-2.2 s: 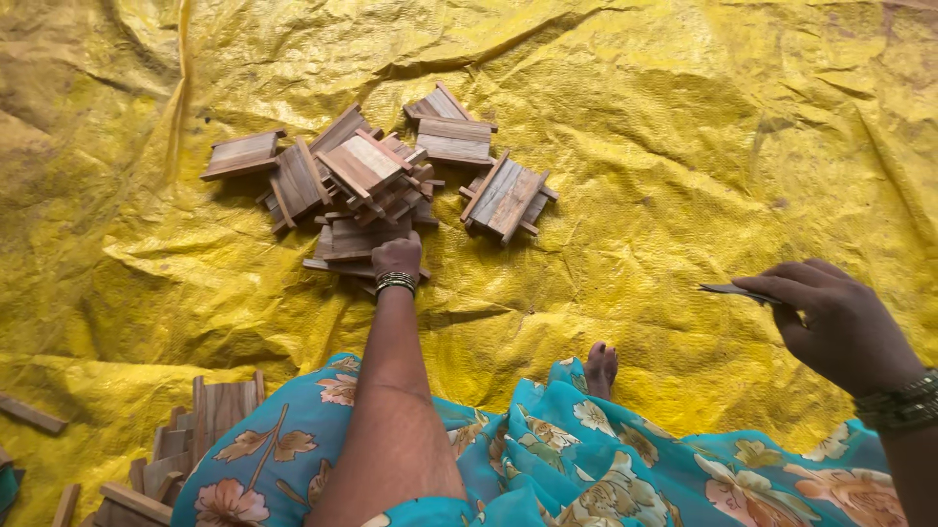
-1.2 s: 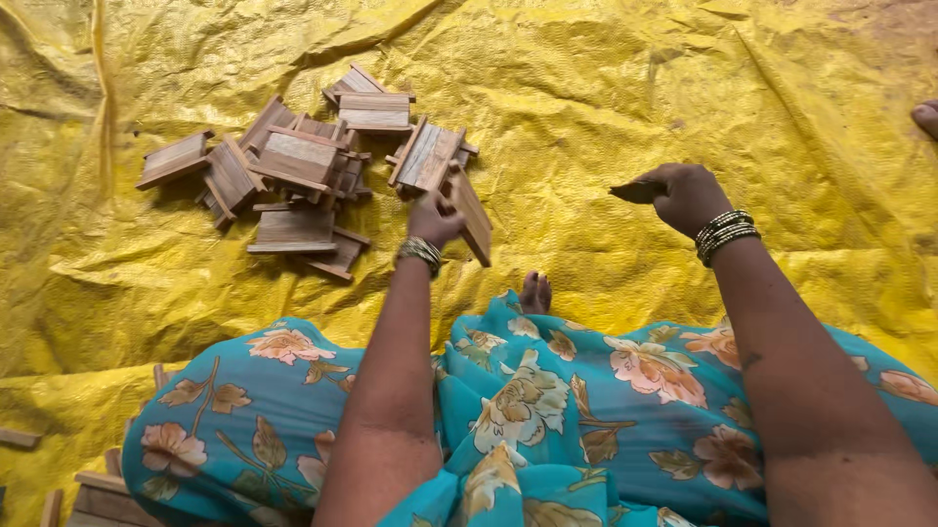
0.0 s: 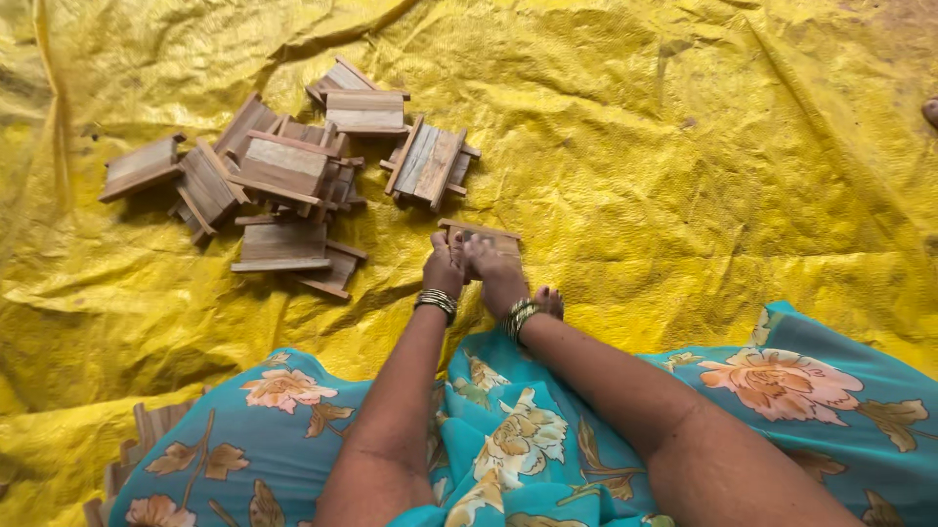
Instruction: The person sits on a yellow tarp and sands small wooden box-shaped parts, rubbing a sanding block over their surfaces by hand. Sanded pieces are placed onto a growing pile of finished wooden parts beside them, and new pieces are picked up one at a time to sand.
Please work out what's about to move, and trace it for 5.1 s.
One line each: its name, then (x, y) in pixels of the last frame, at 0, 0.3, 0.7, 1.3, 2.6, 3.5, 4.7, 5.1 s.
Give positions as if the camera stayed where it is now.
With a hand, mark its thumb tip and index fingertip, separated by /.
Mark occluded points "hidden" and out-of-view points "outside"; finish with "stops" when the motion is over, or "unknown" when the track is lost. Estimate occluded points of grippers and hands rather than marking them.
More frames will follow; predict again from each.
dark sandpaper piece: (466, 242) (505, 236) (506, 233) (481, 238) (508, 245) (514, 242) (529, 240) (509, 222)
left hand: (463, 231)/(449, 235) (467, 235)/(449, 234) (478, 249)/(450, 235) (477, 237)/(464, 230) (473, 237)/(460, 230) (475, 234)/(466, 226) (486, 241)/(463, 229) (498, 253)/(466, 230)
right hand: (485, 269)/(463, 240) (509, 251)/(489, 223) (508, 253)/(488, 224) (502, 247)/(485, 226) (499, 256)/(500, 250) (497, 240)/(508, 238) (513, 242)/(520, 238) (495, 224)/(507, 222)

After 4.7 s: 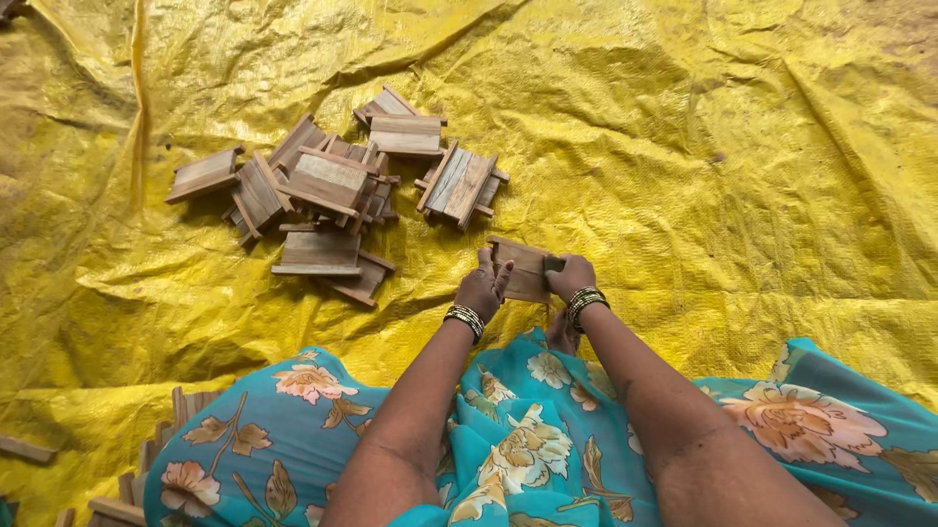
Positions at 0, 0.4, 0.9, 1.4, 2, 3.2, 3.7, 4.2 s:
wooden panel with side rails: (520, 271) (518, 273) (517, 279) (521, 283) (522, 268) (530, 265) (539, 259) (540, 259)
dark sandpaper piece: (554, 265) (535, 247) (523, 250) (513, 257) (567, 238) (474, 258) (492, 251) (501, 250)
left hand: (511, 263)/(490, 250) (522, 275)/(492, 251) (500, 272)/(489, 259) (507, 266)/(483, 252) (511, 266)/(501, 246) (502, 276)/(496, 270) (511, 269)/(502, 257) (509, 273)/(497, 263)
right hand: (538, 266)/(546, 262) (522, 247)/(533, 246) (511, 252)/(523, 253) (504, 274)/(516, 266) (561, 231)/(561, 223) (487, 280)/(465, 251) (499, 274)/(487, 242) (507, 266)/(496, 238)

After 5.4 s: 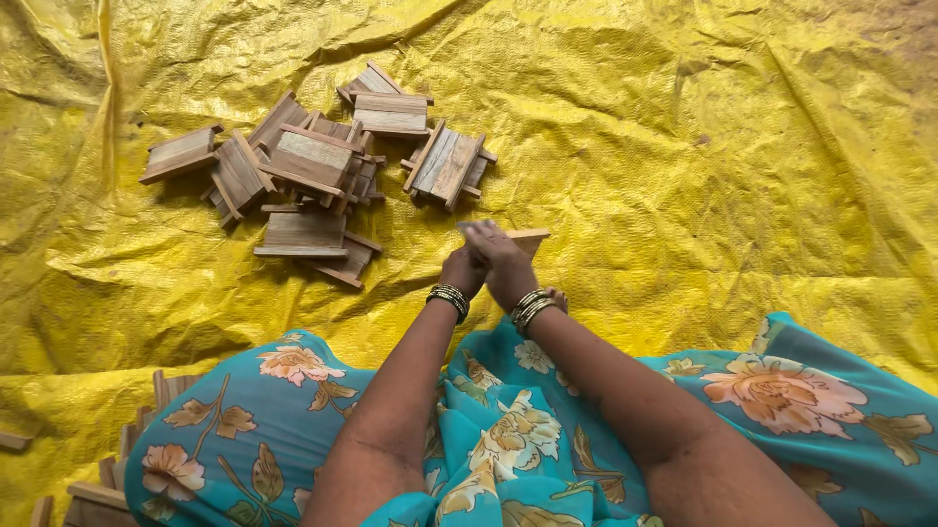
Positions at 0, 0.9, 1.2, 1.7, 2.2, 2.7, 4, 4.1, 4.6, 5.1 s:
wooden panel with side rails: (523, 243) (474, 247) (477, 259) (470, 263) (480, 264) (477, 262) (484, 256) (513, 249) (488, 253) (494, 255)
dark sandpaper piece: (469, 231) (489, 254) (507, 241) (496, 263) (509, 268) (499, 271) (506, 235) (469, 252) (503, 235) (519, 237)
left hand: (494, 254)/(488, 246) (457, 224)/(459, 234) (459, 227)/(456, 218) (442, 222)/(450, 230) (450, 229)/(462, 237) (450, 228)/(459, 233) (486, 261)/(485, 238) (487, 266)/(481, 252) (484, 261)/(480, 235) (485, 255)/(479, 234)
right hand: (492, 257)/(469, 225) (507, 260)/(483, 244) (511, 244)/(497, 224) (500, 263)/(486, 238) (506, 270)/(499, 255) (498, 271)/(490, 254) (503, 255)/(495, 220) (485, 262)/(467, 227) (501, 247)/(492, 213) (527, 256)/(522, 213)

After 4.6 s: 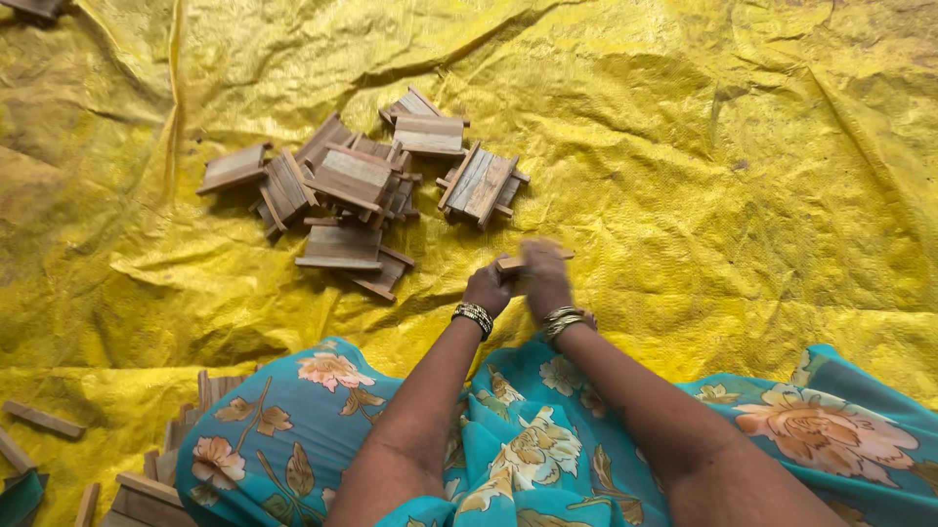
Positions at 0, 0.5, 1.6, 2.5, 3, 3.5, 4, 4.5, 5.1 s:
dark sandpaper piece: (532, 253) (548, 256) (559, 217) (524, 241) (515, 247) (521, 244) (517, 246) (517, 246) (560, 233)
left hand: (512, 279)/(509, 253) (513, 273)/(508, 251) (507, 271)/(502, 266) (513, 282)/(512, 271) (507, 275)/(501, 275) (507, 275)/(501, 272) (512, 276)/(505, 272) stops
right hand: (529, 265)/(521, 231) (555, 275)/(552, 232) (567, 239)/(555, 197) (522, 249)/(517, 229) (521, 266)/(513, 234) (520, 270)/(510, 237) (521, 269)/(514, 241) (520, 268)/(511, 245) (561, 242)/(547, 213)

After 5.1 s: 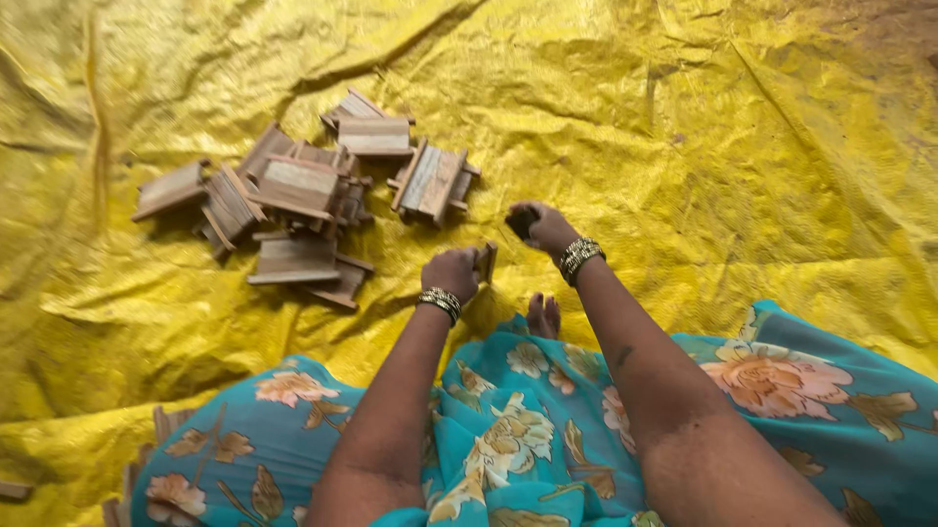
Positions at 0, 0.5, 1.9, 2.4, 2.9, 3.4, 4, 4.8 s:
wooden panel with side rails: (487, 263) (470, 272) (474, 277) (464, 254) (501, 244) (501, 253) (503, 264) (499, 265)
dark sandpaper piece: (519, 222) (503, 219) (512, 262) (513, 233) (520, 229) (534, 202) (508, 218) (506, 224)
left hand: (478, 270)/(473, 262) (457, 254)/(440, 245) (459, 260)/(445, 246) (434, 236)/(438, 230) (498, 266)/(498, 228) (490, 268)/(489, 250) (496, 273)/(496, 263) (487, 276)/(489, 266)
right hand: (520, 231)/(503, 204) (511, 217)/(500, 197) (518, 255)/(508, 245) (489, 238)/(483, 221) (499, 239)/(499, 230) (527, 210)/(530, 196) (514, 247)/(497, 210) (502, 251)/(495, 219)

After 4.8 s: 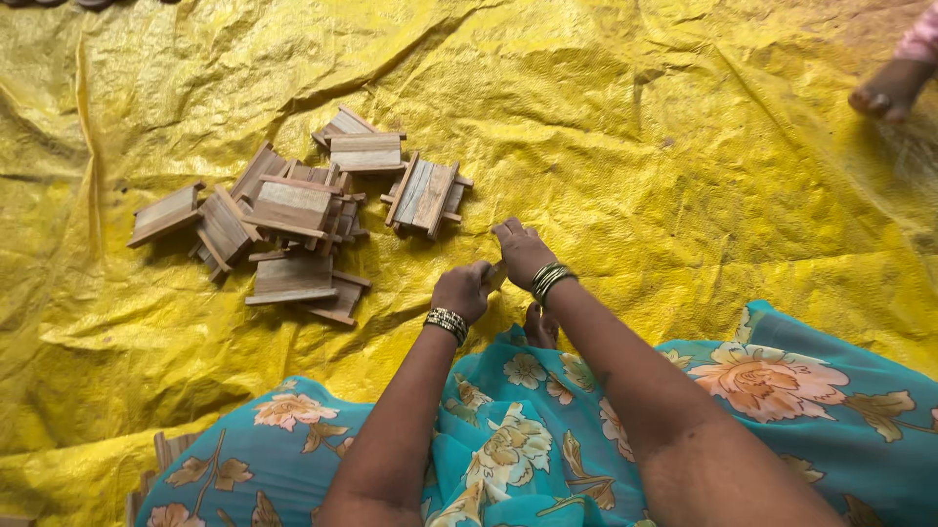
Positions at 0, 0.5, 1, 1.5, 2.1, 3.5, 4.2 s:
wooden panel with side rails: (497, 274) (488, 274) (483, 272) (498, 252) (501, 262) (499, 251) (492, 273)
dark sandpaper piece: (501, 233) (518, 226) (513, 217) (493, 274) (529, 258) (496, 274) (503, 260)
left hand: (485, 285)/(486, 275) (479, 284)/(478, 270) (473, 271)/(466, 261) (489, 276)/(482, 272) stops
right hand: (499, 260)/(490, 228) (517, 241)/(497, 209) (515, 221)/(498, 210) (509, 279)/(483, 267) (531, 256)/(520, 262) (504, 274)/(482, 261) (516, 263)/(497, 247)

